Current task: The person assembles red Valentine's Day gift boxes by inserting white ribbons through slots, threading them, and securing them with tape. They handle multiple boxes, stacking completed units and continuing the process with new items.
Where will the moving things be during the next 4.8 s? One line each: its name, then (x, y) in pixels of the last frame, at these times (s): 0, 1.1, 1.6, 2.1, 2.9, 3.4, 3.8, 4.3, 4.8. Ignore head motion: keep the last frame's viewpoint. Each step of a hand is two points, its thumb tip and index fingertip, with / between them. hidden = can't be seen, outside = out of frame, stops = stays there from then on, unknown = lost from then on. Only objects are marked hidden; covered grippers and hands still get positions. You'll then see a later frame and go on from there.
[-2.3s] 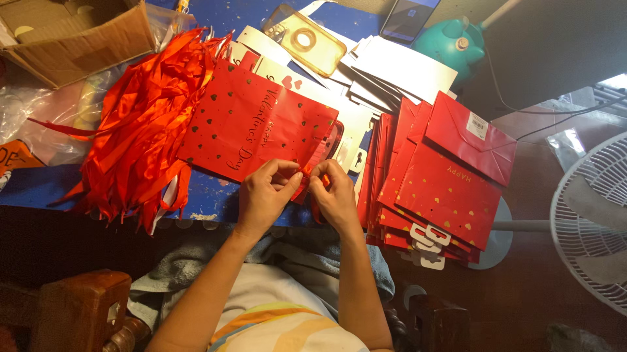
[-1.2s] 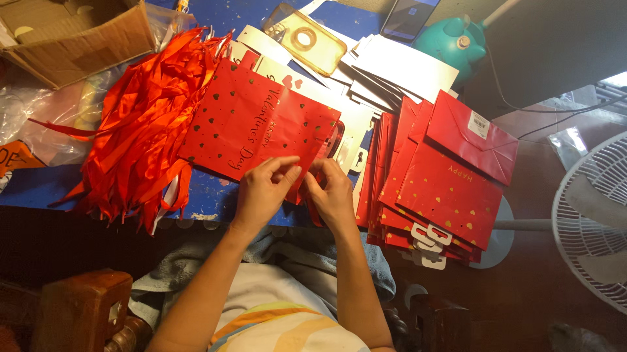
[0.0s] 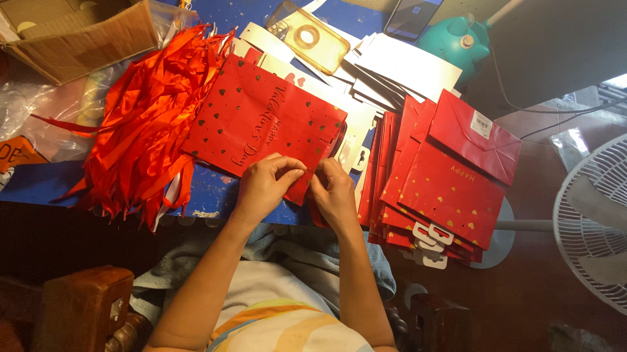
red Valentine's gift bag: (265, 123) (265, 123) (276, 125) (276, 125) (272, 127) (268, 122) (264, 119) (274, 93) (277, 119)
red satin ribbon: (313, 200) (314, 207) (320, 179) (249, 177) (204, 138) stops
red satin ribbon: (340, 137) (340, 137) hidden hidden hidden hidden (302, 164) (317, 167) (310, 175)
left hand: (301, 172)/(302, 167) (301, 170)/(296, 167) (338, 194)/(340, 167) (174, 174)/(200, 146) outside (301, 188)/(291, 151) (275, 169)/(276, 148) (254, 214)/(235, 192) (294, 162)/(297, 151)
right hand: (313, 175)/(318, 173) (315, 176)/(310, 165) (363, 179)/(357, 167) (269, 68)/(262, 33) (286, 153)/(292, 122) (321, 168)/(324, 134) (323, 161)/(334, 138) (322, 164)/(315, 144) (325, 172)/(347, 137)

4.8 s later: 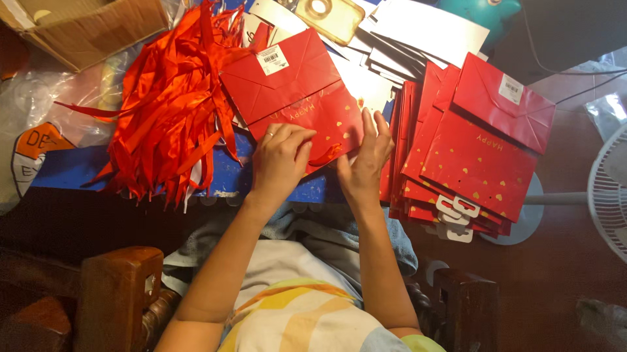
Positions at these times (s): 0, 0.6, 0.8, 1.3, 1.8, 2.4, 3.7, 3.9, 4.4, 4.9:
red satin ribbon: (327, 154) (331, 147) (330, 145) (333, 145) (330, 146) (330, 136) (330, 145) (330, 145) (329, 147) (322, 154)
left hand: (311, 140)/(313, 129) (335, 141)/(325, 142) (331, 139)/(323, 141) (334, 143)/(326, 146) (325, 144)/(325, 149) (341, 136)/(331, 127) (334, 129)/(327, 129) (333, 130)/(327, 129) (332, 130)/(327, 129) (324, 129)/(319, 129)
right hand: (342, 151)/(365, 112) (357, 140)/(372, 138) (353, 144)/(356, 135) (340, 135)/(341, 128) (344, 133)/(340, 121) (339, 139)/(340, 120) (343, 138)/(338, 132) (346, 136)/(342, 131) (349, 139)/(349, 137) (345, 136)/(345, 137)

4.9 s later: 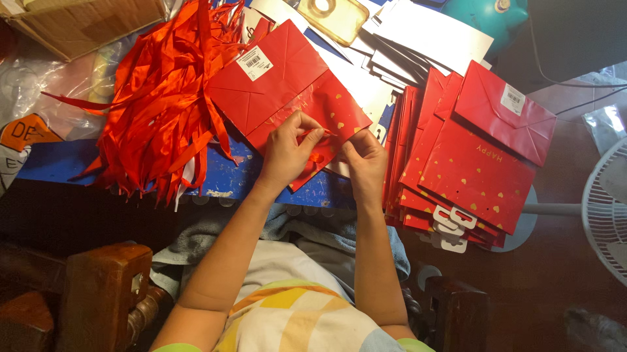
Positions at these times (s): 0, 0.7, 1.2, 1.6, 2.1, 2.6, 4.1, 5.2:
red satin ribbon: (319, 154) (317, 157) (329, 136) (328, 136) (325, 135) (324, 134) (316, 129) (314, 135)
left hand: (323, 130)/(317, 130) (314, 164)/(317, 147) (327, 133)/(322, 129) (323, 134)/(321, 131) (318, 133)/(318, 127) (317, 131)/(317, 129) (312, 131)/(311, 126) (300, 124)/(301, 123)
right hand: (344, 138)/(343, 139) (347, 135)/(341, 131) (343, 139)/(340, 122) (333, 145)/(328, 132) (331, 138)/(331, 135) (327, 143)/(325, 137) (332, 131)/(331, 132) (340, 134)/(336, 132)

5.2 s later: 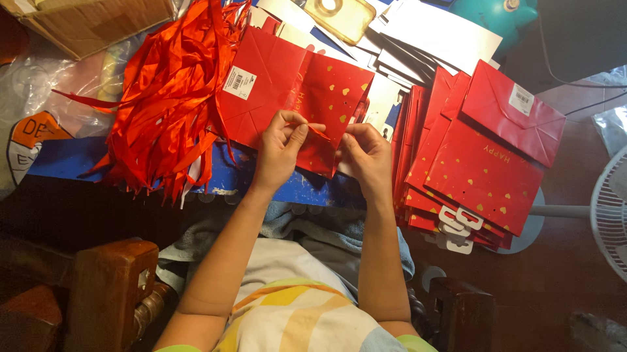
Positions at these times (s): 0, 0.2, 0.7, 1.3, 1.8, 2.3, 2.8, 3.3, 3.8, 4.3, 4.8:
red satin ribbon: (319, 134) (319, 138) (329, 143) (304, 122) (320, 137) (307, 124) (323, 141) (320, 141) (346, 139) (240, 95) (223, 72)
left hand: (305, 124)/(306, 122) (303, 123)/(304, 123) (326, 144)/(322, 140) (322, 144)/(318, 141) (316, 134)/(313, 131) (328, 150)/(321, 139) (319, 140)/(315, 139) (317, 136)/(312, 136) (330, 147)/(323, 137) (169, 121)/(171, 117) (299, 133)/(279, 96)
right hand: (345, 134)/(341, 131) (343, 137)/(341, 135) (341, 139)/(337, 134) (342, 138)/(337, 133) (341, 139)/(336, 135) (341, 140)/(336, 135) (339, 143)/(335, 140) (343, 139)/(338, 135) (357, 137)/(357, 125) (316, 70)/(311, 74) (326, 80)/(321, 78)

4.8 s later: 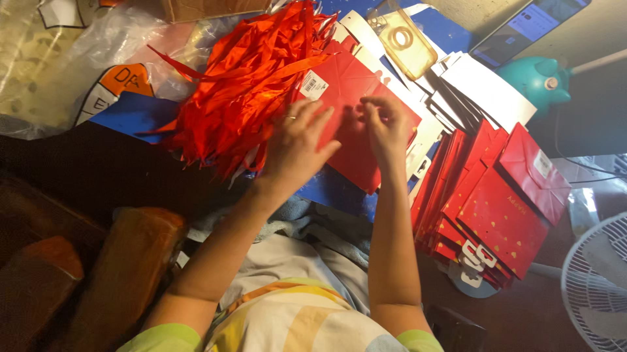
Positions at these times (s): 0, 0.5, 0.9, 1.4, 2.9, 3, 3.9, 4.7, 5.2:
left hand: (336, 145)/(329, 107) (334, 132)/(324, 108) (329, 134)/(325, 109) (325, 133)/(325, 110) (330, 133)/(330, 110) (331, 133)/(331, 110) (335, 138)/(334, 114) stops
right hand: (369, 104)/(364, 101) (356, 106)/(359, 110) (347, 111)/(352, 114) (342, 117)/(347, 118) (343, 116)/(349, 117) (344, 116)/(350, 116) (428, 73)/(423, 76) (418, 47)/(426, 45) (429, 83)/(429, 81)

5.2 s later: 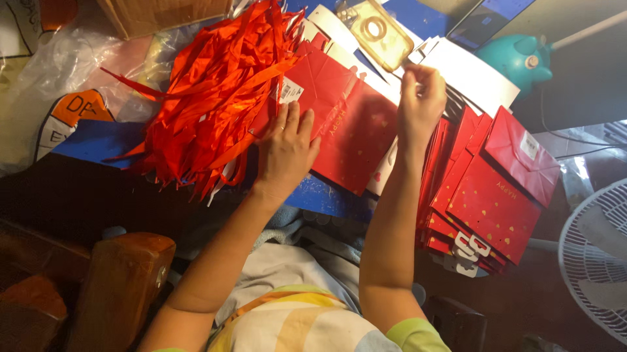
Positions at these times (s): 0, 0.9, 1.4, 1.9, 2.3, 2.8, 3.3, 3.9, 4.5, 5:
red Valentine's gift bag: (328, 115) (323, 112) (329, 110) (382, 116) (380, 144) (377, 132) (363, 122) (343, 93) (346, 107) (356, 117)
white cardboard insert: hidden hidden hidden hidden hidden hidden (342, 118) (462, 132) (474, 76) (462, 75)
left hand: (318, 140)/(308, 111) (360, 181)/(356, 135) (348, 138)/(340, 131) (356, 111)/(357, 96) (349, 102)/(352, 94) (351, 100)/(361, 90) (309, 44)/(327, 37) (344, 179)/(353, 158) (402, 198)/(403, 182) (339, 98)/(342, 54)
right hand: (409, 71)/(409, 68) (380, 159)/(379, 149) (359, 151)/(359, 145) (333, 151)/(335, 147) (317, 127)/(315, 121) (314, 96)/(308, 86) (345, 134)/(343, 125) (453, 175)/(452, 166) (471, 106)/(463, 104) (423, 107)/(411, 94)

